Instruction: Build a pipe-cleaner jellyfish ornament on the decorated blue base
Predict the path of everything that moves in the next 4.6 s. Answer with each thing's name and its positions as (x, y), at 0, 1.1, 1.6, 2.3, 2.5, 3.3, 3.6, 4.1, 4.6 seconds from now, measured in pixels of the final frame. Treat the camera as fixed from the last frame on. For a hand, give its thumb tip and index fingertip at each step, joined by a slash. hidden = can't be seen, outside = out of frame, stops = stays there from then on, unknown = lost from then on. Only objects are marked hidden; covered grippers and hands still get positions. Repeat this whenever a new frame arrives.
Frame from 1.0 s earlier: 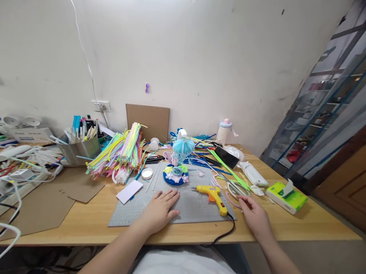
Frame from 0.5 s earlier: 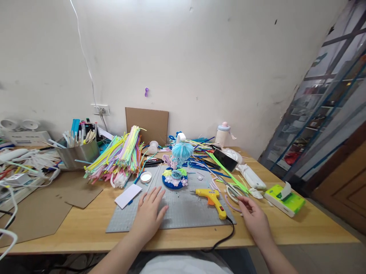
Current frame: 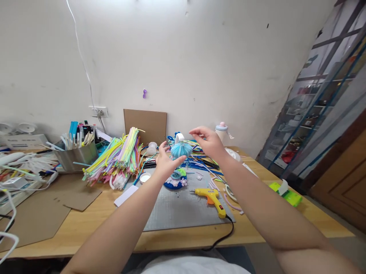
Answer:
left hand: (184, 157)/(167, 142) (189, 155)/(176, 143) (187, 154)/(171, 144) (174, 146)/(171, 142) (178, 140)/(177, 141) (180, 138)/(177, 140) (181, 139)/(178, 140) (178, 140)/(177, 139) (182, 150)/(175, 140)
right hand: (193, 135)/(190, 134) (184, 137)/(179, 138) (183, 140)/(183, 140) (183, 141)/(183, 141) (183, 140)/(183, 141) (184, 140)/(184, 140) (183, 140)/(183, 141) (183, 141)/(184, 142) (187, 139)/(186, 139)

